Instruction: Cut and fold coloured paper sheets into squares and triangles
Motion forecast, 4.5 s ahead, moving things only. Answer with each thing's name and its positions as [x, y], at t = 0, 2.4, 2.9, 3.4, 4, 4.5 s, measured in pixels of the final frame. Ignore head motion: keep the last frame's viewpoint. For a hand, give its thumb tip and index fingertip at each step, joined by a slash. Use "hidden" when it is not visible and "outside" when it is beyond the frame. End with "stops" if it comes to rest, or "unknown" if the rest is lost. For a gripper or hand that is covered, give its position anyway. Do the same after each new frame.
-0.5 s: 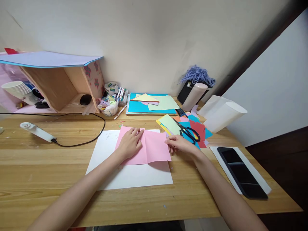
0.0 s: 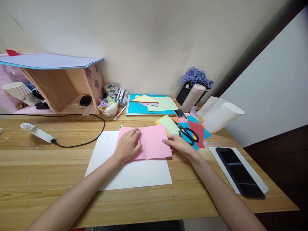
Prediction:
pink paper sheet: [157, 142] [150, 135] [147, 143] [144, 145] [145, 143] [147, 144]
left hand: [140, 142]/[142, 131] [144, 134]/[142, 120] [140, 135]/[140, 140] [136, 132]/[141, 137] [143, 139]/[145, 137] [144, 141]/[145, 139]
right hand: [162, 141]/[164, 145] [159, 137]/[156, 134] [157, 140]/[152, 130] [156, 146]/[145, 140] [154, 142]/[149, 135] [154, 143]/[154, 145]

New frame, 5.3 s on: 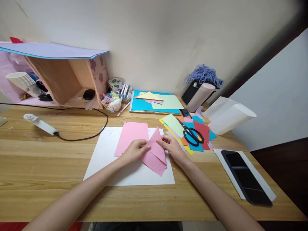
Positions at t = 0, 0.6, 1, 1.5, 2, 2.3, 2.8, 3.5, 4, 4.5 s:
pink paper sheet: [155, 154] [153, 155] [153, 158] [152, 159] [152, 159] [151, 157] [147, 153] [147, 153] stops
left hand: [153, 146]/[154, 149] [151, 145]/[151, 152] [151, 147]/[150, 153] [148, 148]/[148, 153] [149, 147]/[149, 153] [150, 146]/[149, 152] [147, 142]/[146, 147] stops
right hand: [158, 140]/[157, 143] [159, 138]/[158, 139] [161, 136]/[160, 139] [163, 136]/[161, 134] [163, 137]/[161, 134] [164, 136]/[162, 135] [165, 136]/[164, 136] [164, 137]/[162, 134] [165, 138]/[164, 137] [165, 139]/[163, 137]

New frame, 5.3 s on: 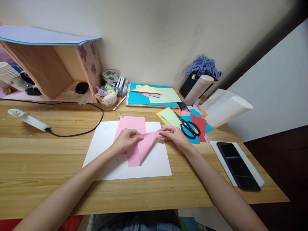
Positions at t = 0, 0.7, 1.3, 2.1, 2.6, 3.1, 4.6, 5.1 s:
pink paper sheet: [141, 148] [144, 148] [145, 148] [148, 148] [147, 144] [145, 140] [144, 128] [146, 128]
left hand: [143, 137]/[142, 140] [145, 137]/[144, 139] [146, 137]/[145, 139] [146, 136]/[143, 141] [144, 132]/[141, 138] [142, 130]/[139, 135] [147, 138]/[145, 141] [149, 140]/[148, 142]
right hand: [161, 132]/[159, 131] [157, 132]/[158, 132] [159, 129]/[156, 131] [153, 135]/[149, 136] [150, 141]/[146, 140] [150, 149]/[146, 144] [165, 124]/[163, 128] [153, 137]/[151, 136]

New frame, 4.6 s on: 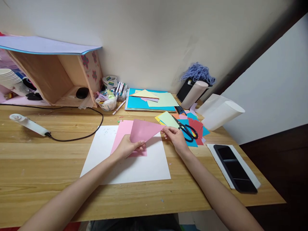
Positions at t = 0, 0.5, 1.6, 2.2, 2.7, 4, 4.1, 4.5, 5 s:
pink paper sheet: [143, 132] [146, 132] [148, 131] [148, 131] [148, 132] [156, 120] [159, 121] stops
pink paper sheet: [127, 138] [127, 138] [127, 138] [127, 138] [127, 138] [127, 138] [127, 138] [134, 140] [151, 140]
left hand: [147, 141]/[144, 144] [149, 143]/[148, 146] [150, 142]/[147, 145] [147, 143]/[145, 143] [145, 143]/[142, 144] [128, 126]/[126, 125] [129, 129]/[124, 122] [131, 134]/[125, 121] [144, 135]/[142, 140]
right hand: [164, 128]/[162, 132] [152, 141]/[150, 140] [150, 142]/[148, 140] [160, 136]/[159, 137] [166, 131]/[164, 130] [163, 130]/[163, 131] [165, 129]/[165, 130] [167, 129]/[166, 125] [157, 135]/[152, 128]

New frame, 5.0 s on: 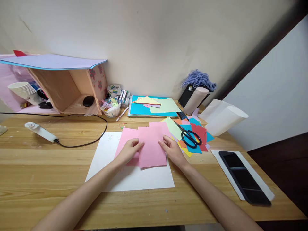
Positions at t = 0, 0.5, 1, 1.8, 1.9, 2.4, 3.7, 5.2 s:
pink paper sheet: [152, 147] [148, 148] [146, 146] [153, 158] [153, 159] [151, 162] [149, 161] [145, 159]
left hand: [146, 142]/[144, 147] [144, 140]/[148, 142] [145, 140]/[149, 142] [150, 149]/[146, 156] [151, 151]/[145, 157] [150, 150]/[144, 157] [149, 149]/[148, 154] [146, 147]/[147, 151]
right hand: [160, 141]/[155, 135] [156, 149]/[147, 140] [153, 151]/[146, 141] [155, 146]/[153, 145] [155, 145]/[154, 146] [157, 142]/[157, 146] [160, 138]/[159, 140] [161, 139]/[160, 138]

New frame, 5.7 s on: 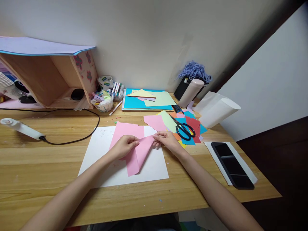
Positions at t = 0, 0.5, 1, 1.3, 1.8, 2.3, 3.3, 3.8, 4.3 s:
pink paper sheet: [138, 154] [137, 153] [135, 153] [135, 153] [135, 153] [137, 154] [143, 156] [143, 155] [139, 160]
left hand: [140, 142]/[141, 145] [140, 141]/[139, 140] [139, 140]/[135, 136] [139, 141]/[135, 135] [139, 141]/[135, 135] [140, 141]/[140, 137] [142, 143]/[142, 145] [143, 141]/[139, 148] [142, 137]/[135, 144]
right hand: [153, 136]/[153, 139] [156, 136]/[154, 135] [155, 138]/[152, 137] [154, 139]/[153, 138] [154, 138]/[153, 138] [152, 136]/[152, 137] [148, 141]/[146, 144] [147, 142]/[145, 146] [142, 149]/[145, 155]

